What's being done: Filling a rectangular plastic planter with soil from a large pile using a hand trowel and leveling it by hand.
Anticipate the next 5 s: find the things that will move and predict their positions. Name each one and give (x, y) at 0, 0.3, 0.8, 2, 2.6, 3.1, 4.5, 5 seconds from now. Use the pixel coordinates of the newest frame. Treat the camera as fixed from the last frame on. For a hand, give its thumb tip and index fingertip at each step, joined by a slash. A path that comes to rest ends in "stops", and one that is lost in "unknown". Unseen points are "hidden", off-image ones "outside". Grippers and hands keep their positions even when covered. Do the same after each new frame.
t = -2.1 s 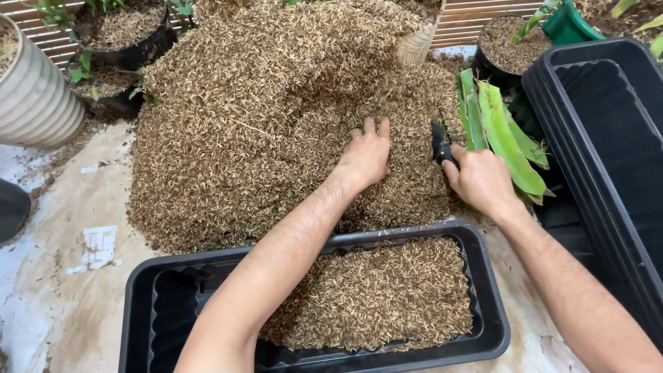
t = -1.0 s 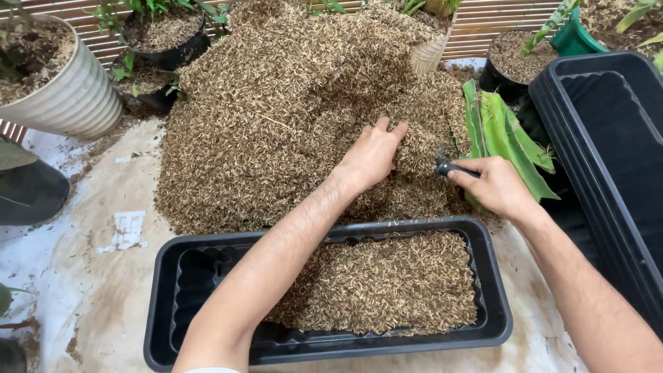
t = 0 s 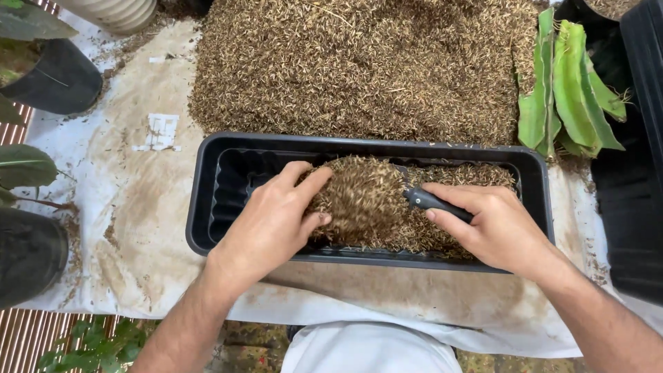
black hand trowel: (406, 193) (408, 164) (579, 41) (520, 60) (501, 82) (504, 85) (497, 98) (553, 137)
black rectangular plastic planter: (371, 204) (371, 204) (371, 204) (371, 204) (371, 204) (371, 204) (381, 210) (453, 218)
left hand: (322, 220)/(330, 170) (324, 181)/(323, 152) (403, 99)/(407, 71) (446, 89)/(451, 39) (449, 84)/(459, 34) (445, 77)/(466, 40) (245, 156)/(241, 127) (337, 135)/(336, 106)
right hand: (438, 217)/(428, 188) (451, 191)/(444, 157) (598, 72)/(615, 51) (534, 84)/(536, 77) (509, 96)/(503, 90) (514, 92)/(507, 88) (537, 139)/(544, 101) (612, 134)/(598, 156)

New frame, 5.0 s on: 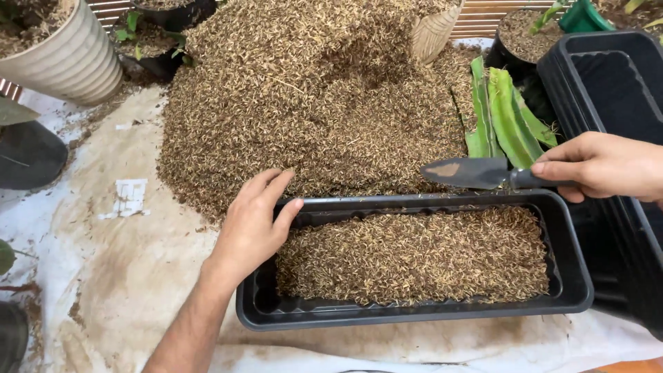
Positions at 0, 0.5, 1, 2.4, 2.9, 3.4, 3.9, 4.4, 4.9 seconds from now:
black hand trowel: (493, 175) (431, 176) (427, 156) (462, 144) (416, 248) (405, 200) (494, 160) (489, 141) (449, 123)
left hand: (296, 202)/(292, 173) (375, 118)/(379, 104) (382, 126)/(383, 109) (378, 127)/(402, 98) (321, 270)/(332, 223) (310, 228)/(310, 202) (381, 135)/(379, 113) (381, 125)/(380, 103) (392, 133)/(397, 89)
right hand: (540, 170)/(534, 188) (451, 179)/(466, 184) (448, 162)/(459, 165) (466, 152)/(480, 158) (425, 258)/(434, 247) (444, 210)/(453, 194) (515, 172)/(540, 182) (509, 148)/(534, 160) (456, 134)/(462, 133)

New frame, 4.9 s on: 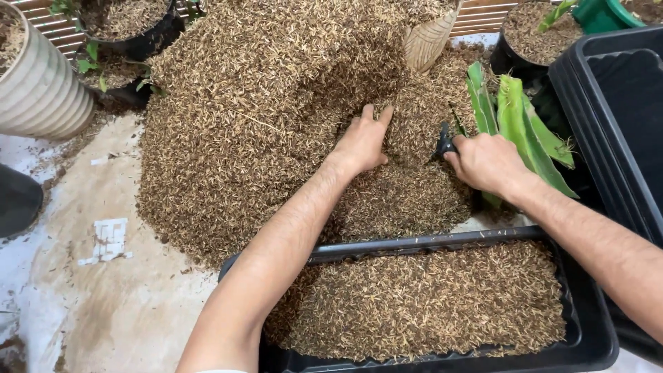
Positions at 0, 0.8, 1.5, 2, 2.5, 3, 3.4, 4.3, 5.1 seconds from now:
black hand trowel: (444, 143) (452, 195) (366, 321) (385, 313) (478, 191) (465, 179) (418, 167) (395, 278) (338, 325)
left hand: (381, 158)/(384, 109) (362, 180)/(374, 136) (266, 357)/(258, 300) (229, 325)/(238, 310) (313, 240)/(314, 216) (348, 170)/(361, 151) (358, 152)/(370, 144) (277, 305)/(309, 258) (225, 310)/(235, 299)
right hand: (452, 157)/(459, 154) (459, 211)/(464, 196) (381, 336)/(384, 324) (438, 338)/(429, 302) (520, 213)/(536, 200) (491, 189)/(498, 196) (431, 180)/(434, 185) (432, 307)/(418, 285) (389, 334)/(366, 304)

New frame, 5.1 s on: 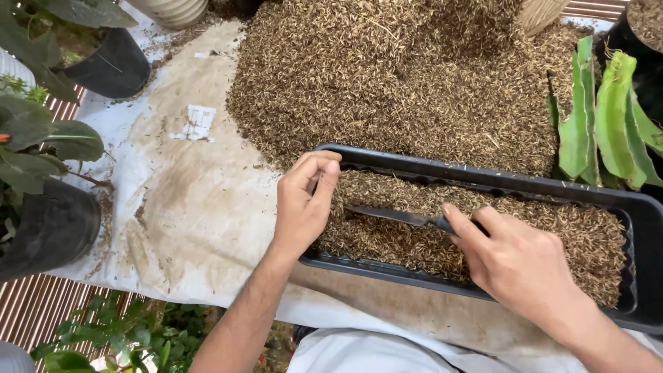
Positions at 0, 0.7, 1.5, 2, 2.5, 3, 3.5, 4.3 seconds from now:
black hand trowel: (420, 220) (399, 198) (403, 245) (415, 244) (468, 204) (452, 193) (490, 223) (453, 242)
left hand: (338, 169)/(344, 166) (307, 161)/(333, 147) (310, 160)/(335, 145) (311, 161)/(335, 146) (317, 162)/(337, 148) (319, 162)/(340, 148) (324, 161)/(341, 148) (327, 163)/(343, 150)
right hand: (467, 236)/(454, 204) (444, 211)/(432, 182) (453, 271)/(438, 232) (466, 271)/(454, 233) (513, 226)/(500, 190) (500, 209)/(490, 178) (545, 248)/(530, 214) (503, 266)/(492, 232)

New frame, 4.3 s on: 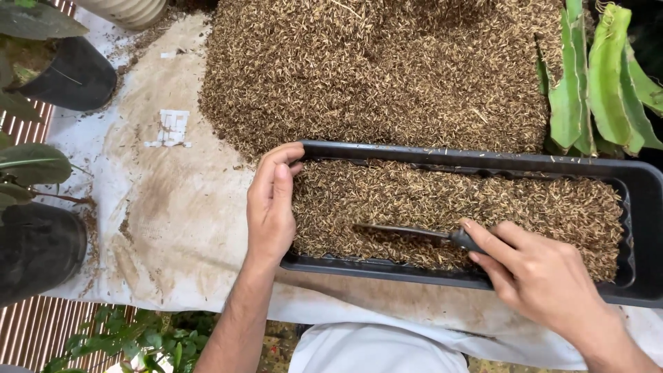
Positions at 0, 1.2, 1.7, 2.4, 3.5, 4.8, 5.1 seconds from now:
black hand trowel: (435, 234) (466, 206) (501, 184) (525, 204) (533, 198) (481, 257) (484, 247)
left hand: (286, 169)/(304, 152) (284, 169)/(302, 154) (286, 165)/(305, 150) (351, 144)/(359, 127) (359, 160)/(365, 135) stops
right hand: (487, 257)/(474, 222) (513, 225)/(498, 195) (546, 208)/(534, 173) (576, 231)/(560, 192) (581, 224)/(568, 186) (548, 279)/(517, 235) (539, 276)/(516, 231)

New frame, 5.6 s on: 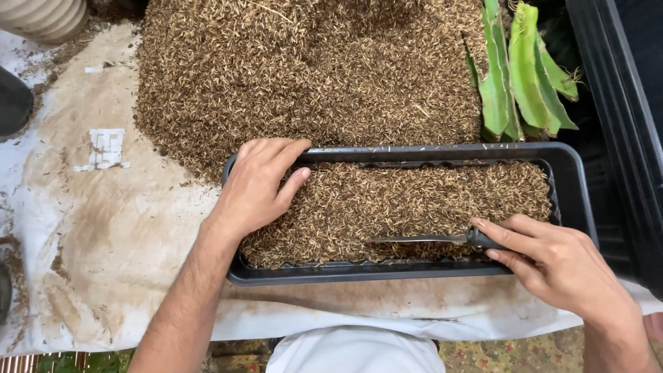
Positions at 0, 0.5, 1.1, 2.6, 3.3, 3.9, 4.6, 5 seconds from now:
black hand trowel: (451, 239) (485, 214) (483, 189) (485, 230) (543, 177) (379, 142) (385, 184) (414, 175)
black rectangular plastic planter: (406, 213) (408, 213) (410, 210) (410, 210) (389, 212) (411, 215) (387, 210) (386, 205)
left hand: (304, 171)/(309, 144) (306, 169)/(309, 140) (308, 169)/(311, 141) (308, 166)/(311, 138) (285, 168)/(288, 146) (399, 205)/(414, 194) (357, 184)/(353, 171) (381, 179)/(376, 169)
right hand: (502, 255)/(478, 220) (529, 237)/(511, 202) (524, 210)/(510, 174) (535, 248)/(512, 214) (565, 220)/(572, 179) (397, 225)/(410, 188) (560, 186)/(561, 172) (574, 185)/(569, 174)

